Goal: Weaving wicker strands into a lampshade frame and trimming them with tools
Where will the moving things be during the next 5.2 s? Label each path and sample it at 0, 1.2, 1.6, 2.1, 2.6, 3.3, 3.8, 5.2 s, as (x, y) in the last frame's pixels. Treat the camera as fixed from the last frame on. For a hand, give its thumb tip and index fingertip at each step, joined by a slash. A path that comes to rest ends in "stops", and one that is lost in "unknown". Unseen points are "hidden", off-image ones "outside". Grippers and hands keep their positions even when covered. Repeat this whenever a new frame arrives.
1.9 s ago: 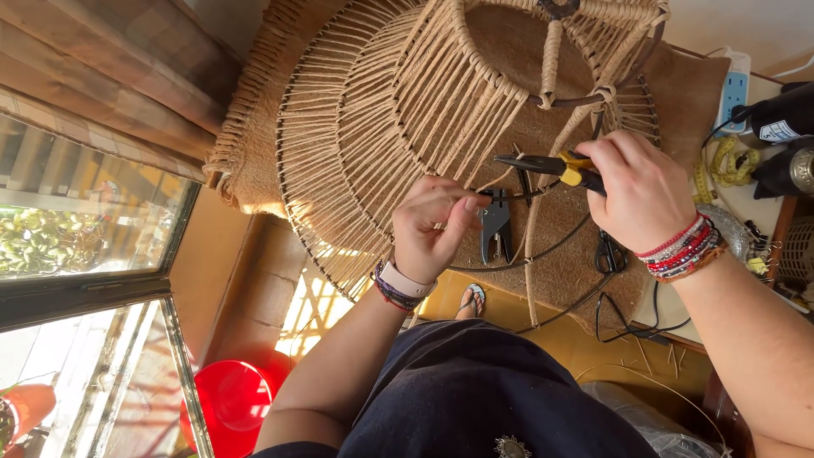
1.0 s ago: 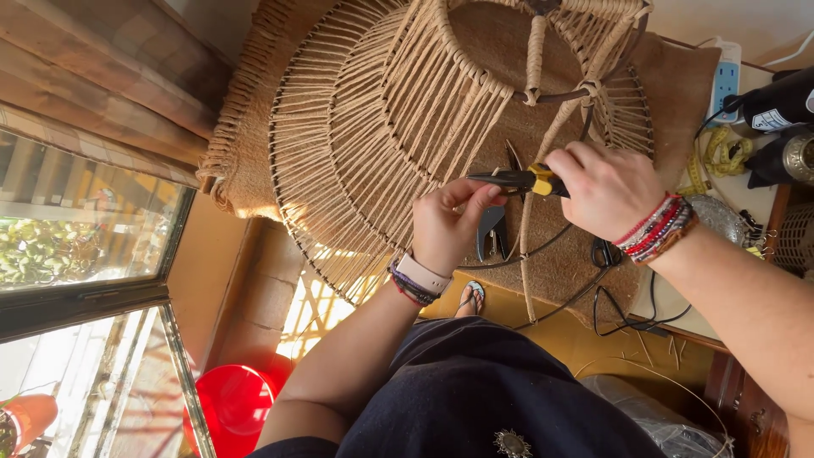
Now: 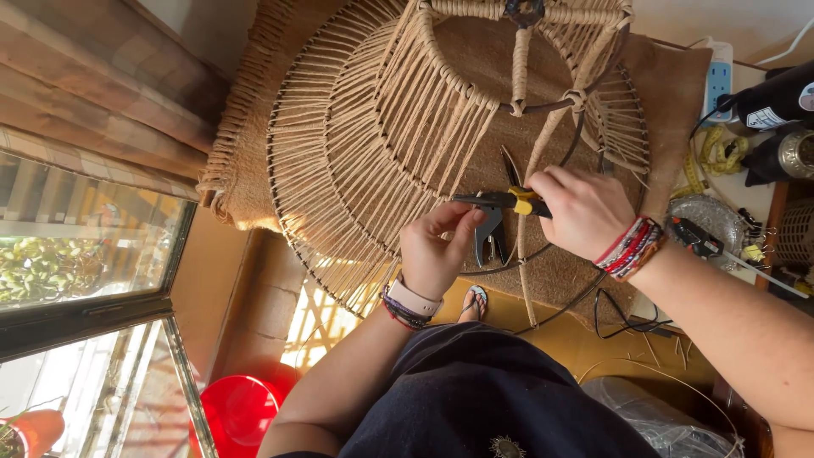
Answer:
yellow and black pliers: (519, 201) (509, 204) (514, 197) (514, 195) (602, 215) (636, 325) stops
left hand: (476, 212)/(478, 213) (479, 214)/(474, 216) (476, 212)/(470, 207) (474, 217)/(468, 205) (494, 230)/(486, 210) (611, 352)/(631, 354) outside (618, 398)/(617, 398)
right hand: (548, 209)/(532, 184) (549, 198)/(524, 182) (546, 199)/(527, 181) (538, 202)/(524, 186) (582, 234)/(585, 212) (580, 315)/(605, 303) outside (728, 445)/(715, 433)

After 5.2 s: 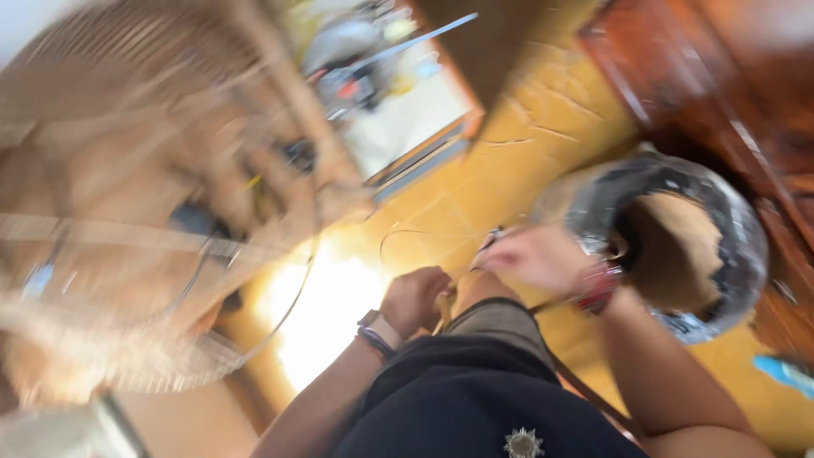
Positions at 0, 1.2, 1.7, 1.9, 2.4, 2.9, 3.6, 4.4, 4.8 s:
long wicker strand: (463, 280) (353, 348) (342, 350) (337, 385) (308, 363) (322, 372) (314, 369) (313, 368) (329, 312)
left hand: (440, 292)/(446, 290) (319, 395)/(324, 386) (308, 390)/(310, 389) (340, 384)/(343, 367) (335, 387)/(330, 359) (325, 398)/(320, 373) (302, 391)/(308, 384) (290, 404)/(289, 393) (274, 408)/(273, 411)
right hand: (490, 264)/(489, 259) (371, 322)/(374, 313) (367, 327)/(370, 318) (352, 365)/(356, 357) (347, 374)/(349, 367) (345, 378)/(349, 374) (336, 379)/(335, 374) (340, 373)/(336, 366) (353, 338)/(348, 330)

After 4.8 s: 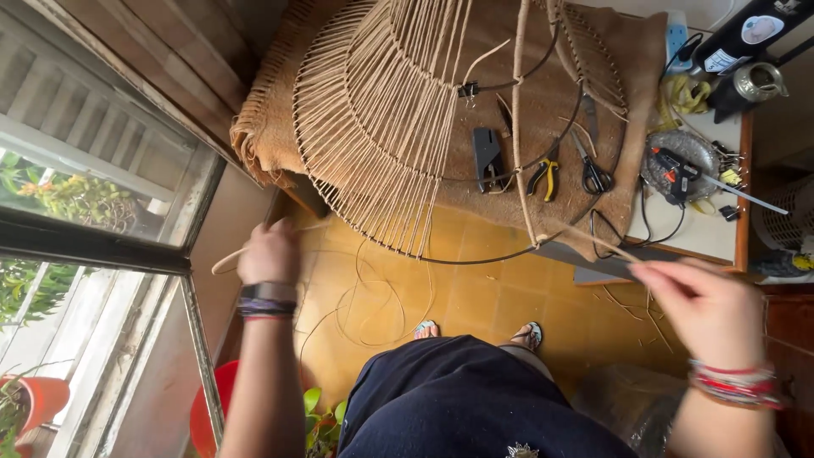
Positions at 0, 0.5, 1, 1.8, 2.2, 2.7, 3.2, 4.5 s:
black-handled scissors: (593, 170) (593, 170) (593, 170) (593, 170) (593, 170) (593, 170) (579, 171) (705, 315)
long wicker strand: (572, 230) (574, 247) (484, 258) (512, 291) (530, 278) (609, 244) (566, 208) (576, 289)
left hand: (310, 232)/(297, 232) (321, 239)/(307, 239) (326, 245)/(314, 248) (512, 296)/(510, 290) (440, 264)/(439, 259) (501, 229)/(491, 204) (561, 211)/(559, 217) (572, 292)/(571, 302)
right hand: (630, 274)/(631, 264) (640, 266)/(639, 264) (620, 270)/(625, 270) (522, 289)/(522, 286) (575, 282)/(579, 280) (635, 246)/(638, 246) (583, 191)/(591, 173) (671, 316)/(680, 302)

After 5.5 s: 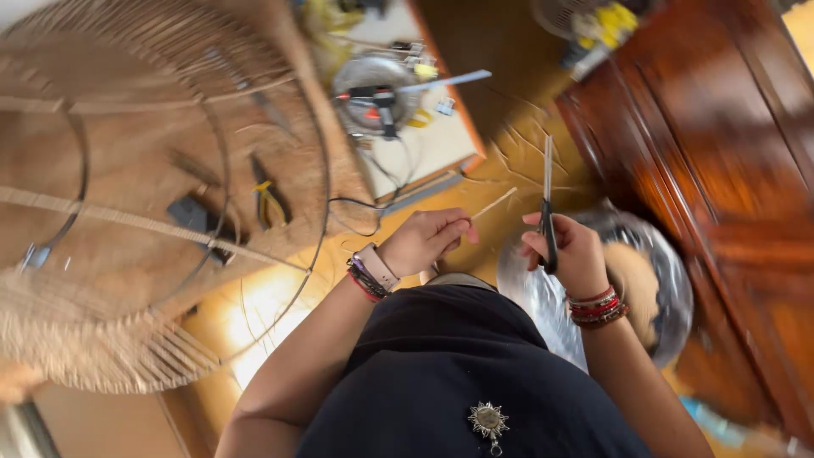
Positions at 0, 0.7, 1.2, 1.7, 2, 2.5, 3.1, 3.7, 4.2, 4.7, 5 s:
yellow and black pliers: (263, 188) (263, 188) (270, 196) (266, 241) (184, 298) (192, 295) (166, 293) (151, 242) (234, 180) (302, 197) (286, 194)
black-handled scissors: (547, 219) (295, 159) stops
long wicker strand: (481, 211) (238, 279) (97, 337) (32, 357) (49, 358) (49, 369) (31, 370) outside outside (128, 318) outside
left hand: (461, 224)/(470, 240) (244, 301)/(261, 292) (98, 352)/(120, 343) (31, 372)/(64, 368) (43, 373)/(78, 365) (46, 373)/(73, 370) (34, 380)/(43, 366) outside outside (127, 325)/(133, 321) outside
right hand: (519, 241)/(522, 222) (312, 184)/(305, 162) (268, 231)/(281, 179) (290, 253)/(264, 243) (226, 301)/(169, 283) (215, 289)/(184, 283) (187, 286)/(159, 282) (174, 247)/(132, 224) (249, 210)/(252, 193) (304, 224)/(314, 199) (239, 223)/(230, 212)

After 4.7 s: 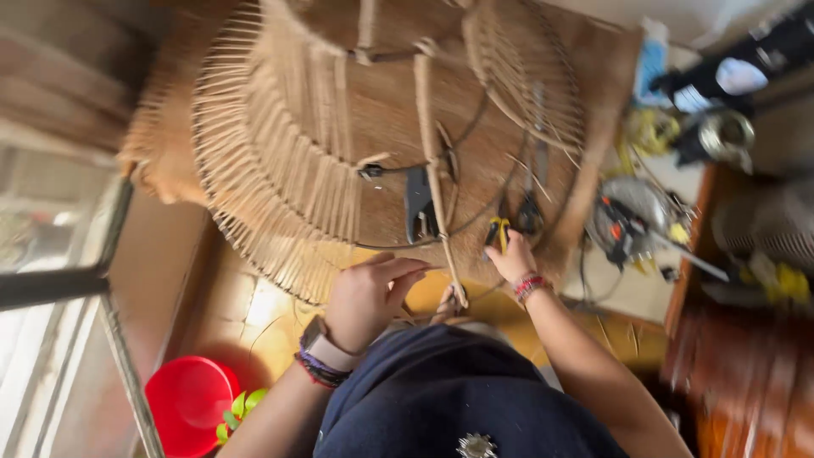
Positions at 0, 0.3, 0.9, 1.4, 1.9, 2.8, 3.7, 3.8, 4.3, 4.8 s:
black and orange hot glue gun: (625, 226) (625, 226) (625, 226) (625, 226) (625, 226) (617, 217) (729, 290) (735, 289) (726, 266) (634, 245)
long wicker strand: (425, 268) (227, 251) outside (385, 89) (471, 185) (544, 197) (609, 187) (611, 188) (605, 186) (598, 189)
left hand: (423, 274)/(423, 273) (328, 233)/(336, 231) (370, 29)/(361, 39) (365, 20)/(356, 33) (527, 240)/(525, 249) (586, 241)/(588, 246) (643, 238)/(638, 248) (646, 240)/(643, 248) (640, 240)/(637, 247) (638, 238)/(633, 247)
right hand: (485, 248)/(503, 233) (490, 231)/(491, 218) (391, 101)/(395, 86) (403, 126)/(399, 143) (543, 265)/(535, 272) (611, 247)/(631, 236) (739, 316)/(741, 290) (755, 306)/(753, 293) (735, 279)/(732, 269) (641, 247)/(633, 254)

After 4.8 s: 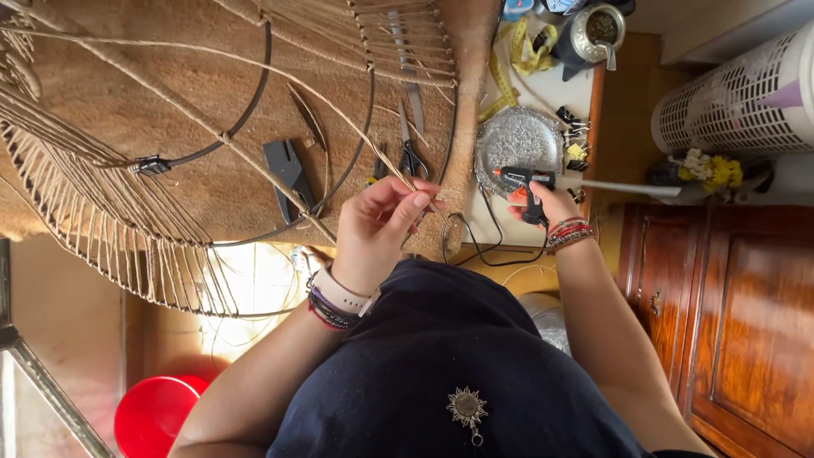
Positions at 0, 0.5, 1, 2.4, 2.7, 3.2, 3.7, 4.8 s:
black and orange hot glue gun: (527, 181) (542, 165) (537, 223) (527, 226) (528, 226) (529, 229) (530, 228) (515, 161)
long wicker strand: (375, 148) (375, 146) (379, 140) (378, 138) (379, 137) (381, 138) (382, 138) (330, 124)
left hand: (431, 195)/(432, 205) (432, 190)/(433, 199) (436, 184)/(439, 189) (439, 183)/(443, 189) (442, 183)/(444, 189) (442, 183)/(443, 187) (442, 182)/(443, 189) (375, 184)/(373, 192)
right hand: (528, 183)/(526, 191) (548, 178)/(541, 181) (543, 239)/(556, 210) (536, 240)/(552, 221) (535, 241)/(551, 223) (539, 241)/(557, 226) (539, 240)/(559, 225) (499, 181)/(527, 180)

